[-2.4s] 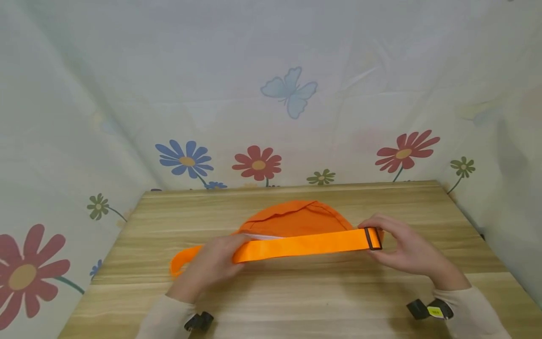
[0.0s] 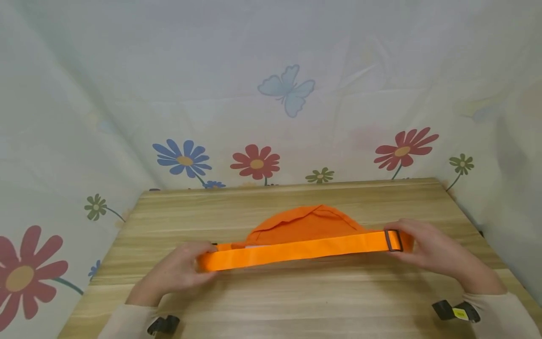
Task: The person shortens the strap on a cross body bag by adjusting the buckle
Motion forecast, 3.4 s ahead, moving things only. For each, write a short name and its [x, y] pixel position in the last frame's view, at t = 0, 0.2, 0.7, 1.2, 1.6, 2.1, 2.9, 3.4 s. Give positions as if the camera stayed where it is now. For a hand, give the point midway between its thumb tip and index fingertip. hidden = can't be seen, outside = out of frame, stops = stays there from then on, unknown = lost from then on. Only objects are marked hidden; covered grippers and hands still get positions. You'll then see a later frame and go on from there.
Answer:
left hand: [215, 263] [218, 260] [214, 250] [213, 252] [213, 254] [216, 254] [215, 260] [216, 258]
right hand: [377, 242] [379, 240] [375, 237] [377, 240] [376, 244] [374, 241] [370, 251] [367, 250]

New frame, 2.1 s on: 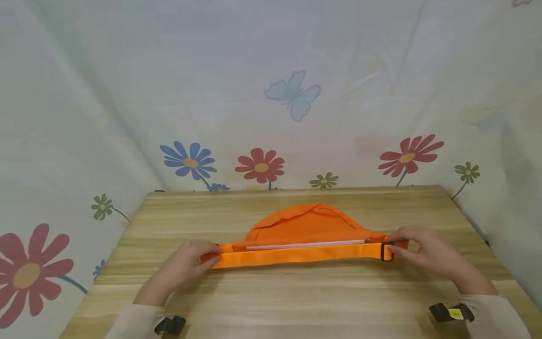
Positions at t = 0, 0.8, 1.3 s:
right hand: [378, 247] [374, 257] [371, 255]

